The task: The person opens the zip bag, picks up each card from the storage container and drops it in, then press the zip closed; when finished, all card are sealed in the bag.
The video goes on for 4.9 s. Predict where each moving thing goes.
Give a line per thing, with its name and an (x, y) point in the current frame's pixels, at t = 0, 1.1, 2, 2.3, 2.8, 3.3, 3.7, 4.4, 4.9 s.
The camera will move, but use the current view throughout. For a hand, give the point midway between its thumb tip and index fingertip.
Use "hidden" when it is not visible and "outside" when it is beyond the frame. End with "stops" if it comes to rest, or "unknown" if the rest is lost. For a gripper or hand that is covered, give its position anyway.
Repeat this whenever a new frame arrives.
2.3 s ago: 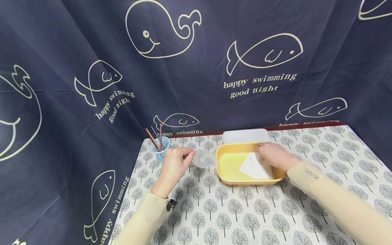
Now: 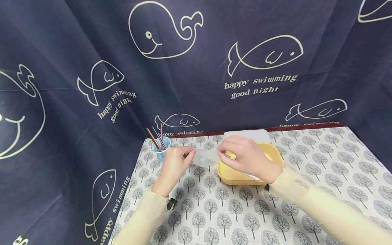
thin white card: (210, 154) (203, 157) hidden hidden hidden hidden hidden hidden hidden
right hand: (224, 154) (210, 161) (209, 162) (211, 156) (234, 147) (258, 152) (263, 161) (264, 166) (260, 159)

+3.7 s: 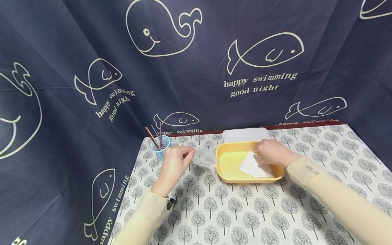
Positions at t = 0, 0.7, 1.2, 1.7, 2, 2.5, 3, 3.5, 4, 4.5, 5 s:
thin white card: hidden (261, 168) (260, 165) (260, 163) (255, 161) (237, 148) (226, 146) (213, 153) (207, 156) (203, 157) (202, 156)
right hand: (262, 160) (263, 165) (260, 158) (262, 154) (259, 154) (249, 145) (241, 146) (228, 153) (219, 157) (212, 161) (211, 163)

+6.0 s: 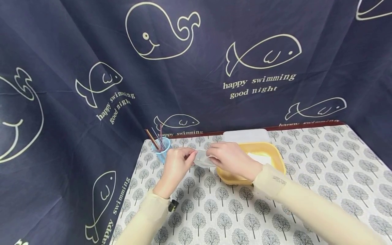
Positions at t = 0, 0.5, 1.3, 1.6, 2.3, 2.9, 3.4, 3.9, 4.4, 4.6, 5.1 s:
thin white card: hidden hidden hidden hidden hidden (259, 167) (247, 158) (229, 143) (211, 154) (209, 158) (207, 159)
right hand: (212, 159) (238, 150) (265, 166) (267, 172) (263, 164) (265, 159) (257, 152) (244, 143) (227, 153) (223, 157) (219, 159)

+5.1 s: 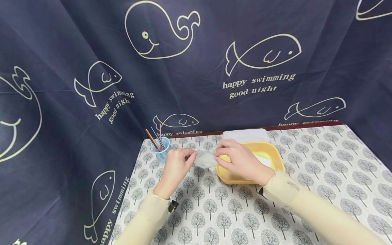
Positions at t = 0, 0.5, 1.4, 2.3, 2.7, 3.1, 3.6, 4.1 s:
right hand: (219, 159) (212, 159) (211, 166) (216, 161) (228, 158) (246, 150) (264, 159) (264, 172)

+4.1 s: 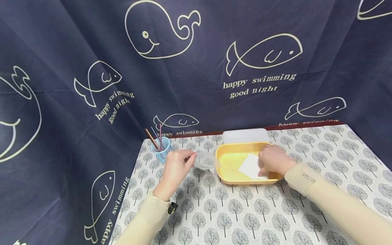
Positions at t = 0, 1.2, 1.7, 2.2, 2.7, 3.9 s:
thin white card: hidden (257, 166) (256, 164) (242, 151) (220, 148) (205, 161)
right hand: (265, 172) (260, 159) (263, 159) (254, 148) (238, 150) (215, 160)

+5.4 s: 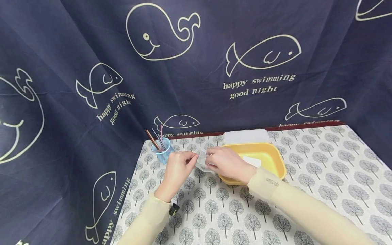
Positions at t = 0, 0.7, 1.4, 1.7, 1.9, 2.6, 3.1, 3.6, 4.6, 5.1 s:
thin white card: (252, 163) (252, 163) (252, 163) (252, 163) (252, 163) (246, 166) (246, 164) (248, 164) (229, 147) (211, 151)
right hand: (210, 167) (234, 154) (257, 161) (258, 170) (257, 171) (255, 168) (255, 162) (258, 160) (246, 147) (229, 153)

